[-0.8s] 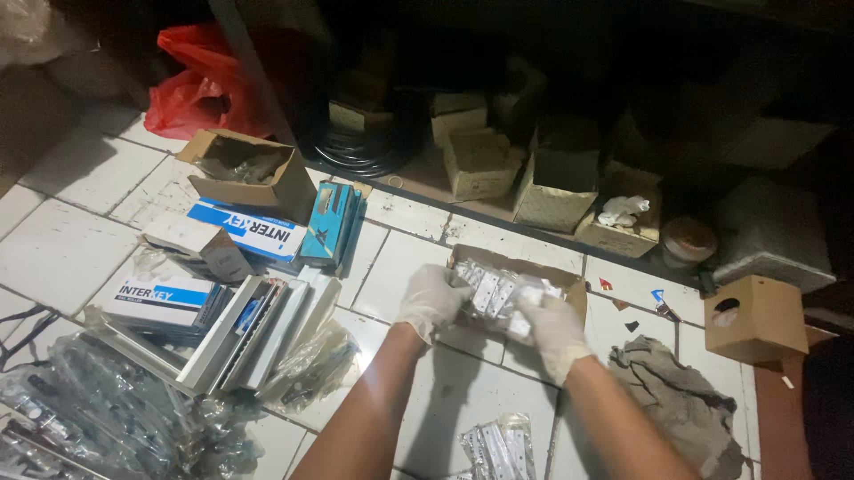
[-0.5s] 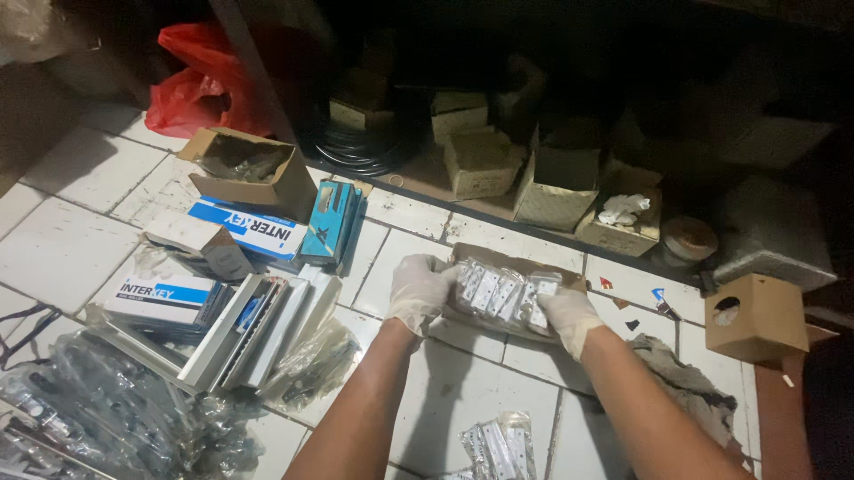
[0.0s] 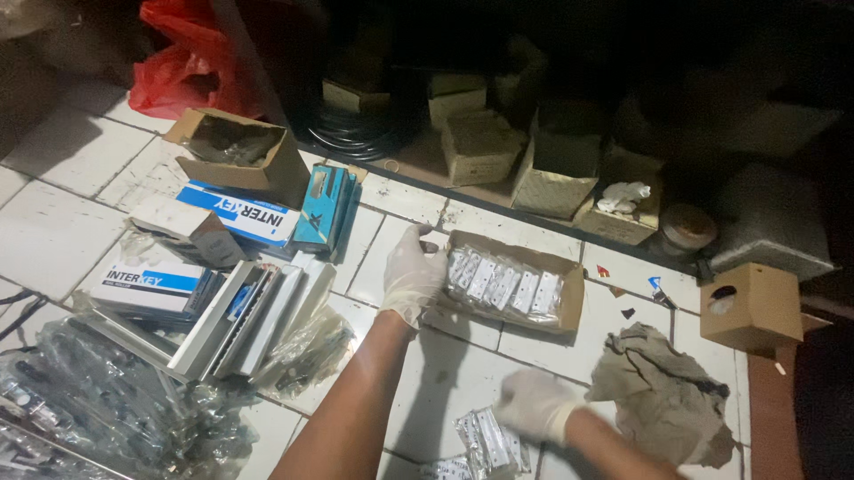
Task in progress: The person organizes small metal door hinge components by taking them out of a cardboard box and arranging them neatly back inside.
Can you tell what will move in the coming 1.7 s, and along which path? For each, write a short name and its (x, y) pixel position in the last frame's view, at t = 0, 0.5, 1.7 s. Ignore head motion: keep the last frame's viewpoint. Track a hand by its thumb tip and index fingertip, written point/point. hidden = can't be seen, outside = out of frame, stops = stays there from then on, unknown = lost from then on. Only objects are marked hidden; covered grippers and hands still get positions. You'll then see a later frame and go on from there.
clear plastic pack of metal hinges: (491, 443) (495, 439) (501, 428)
left hand: (443, 252)/(434, 235) (460, 254)/(465, 268) (462, 234)/(469, 259)
right hand: (501, 412)/(508, 408) (487, 387)/(487, 405) (462, 384)/(458, 382)

